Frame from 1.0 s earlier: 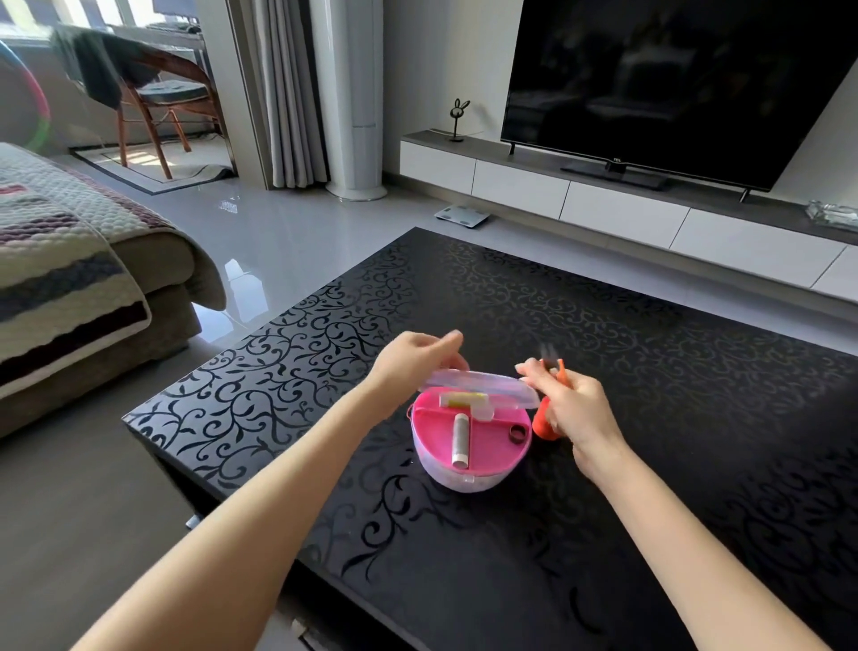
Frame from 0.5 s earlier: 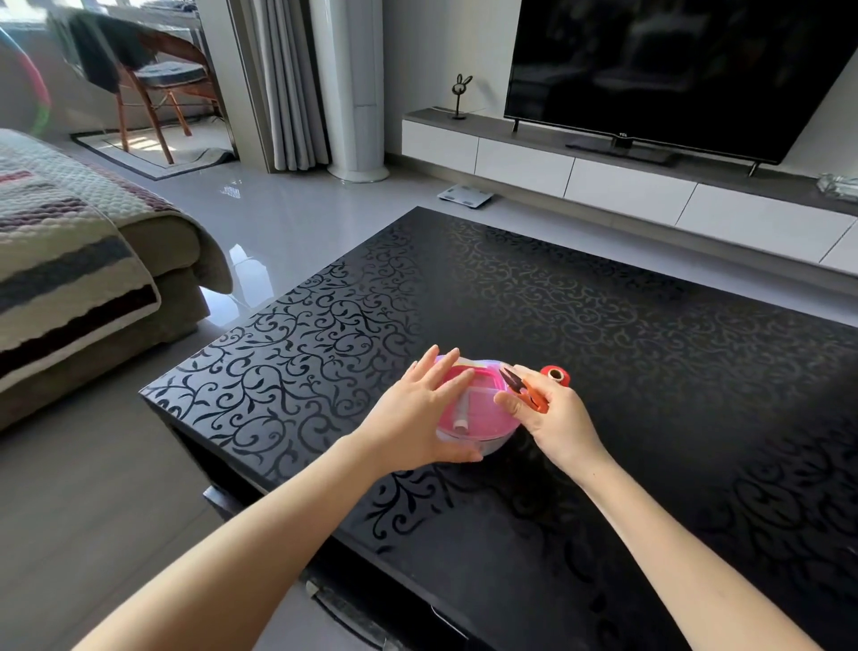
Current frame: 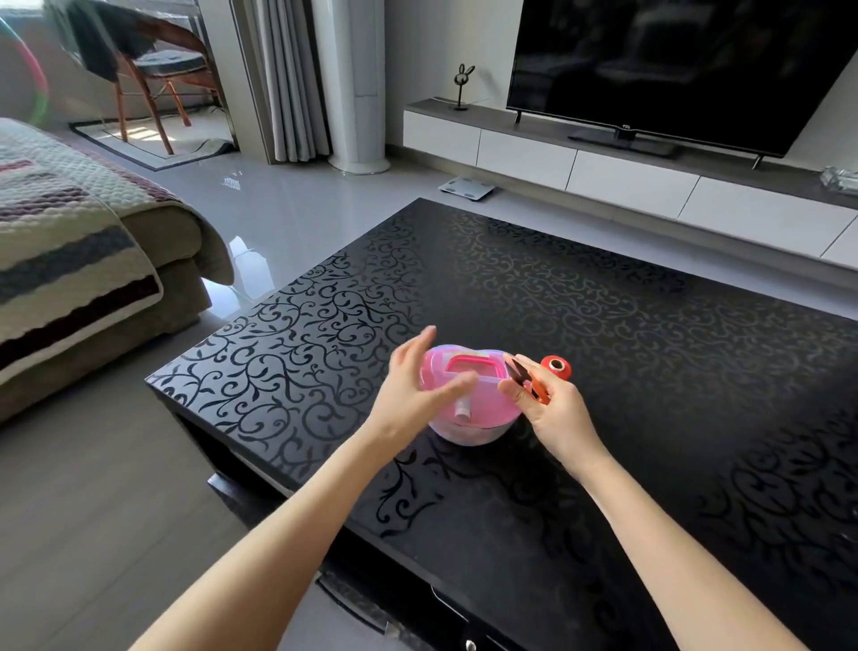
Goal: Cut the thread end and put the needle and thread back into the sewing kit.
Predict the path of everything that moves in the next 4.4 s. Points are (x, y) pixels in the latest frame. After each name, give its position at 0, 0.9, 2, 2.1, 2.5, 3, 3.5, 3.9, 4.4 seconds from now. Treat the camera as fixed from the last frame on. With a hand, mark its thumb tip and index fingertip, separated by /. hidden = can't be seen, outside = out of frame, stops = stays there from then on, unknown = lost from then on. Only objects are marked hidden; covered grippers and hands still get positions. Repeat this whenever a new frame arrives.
pink plastic sewing kit box: (471, 395) outside outside outside outside outside stops
orange thread snips: (530, 383) outside outside outside outside outside outside outside hidden
red thread spool: (555, 369) (555, 369) (555, 369) (555, 369) (555, 369) (555, 369) (555, 369) (544, 370) outside
black coffee table drawer: (315, 564) outside outside outside outside outside outside outside outside
left hand: (481, 380)/(434, 330) (169, 606)/(179, 613) outside/(280, 634) (311, 648)/(298, 638) outside outside outside outside outside
right hand: (497, 384)/(504, 354) outside outside outside outside outside (490, 493)/(510, 454) (538, 378)/(545, 347) outside

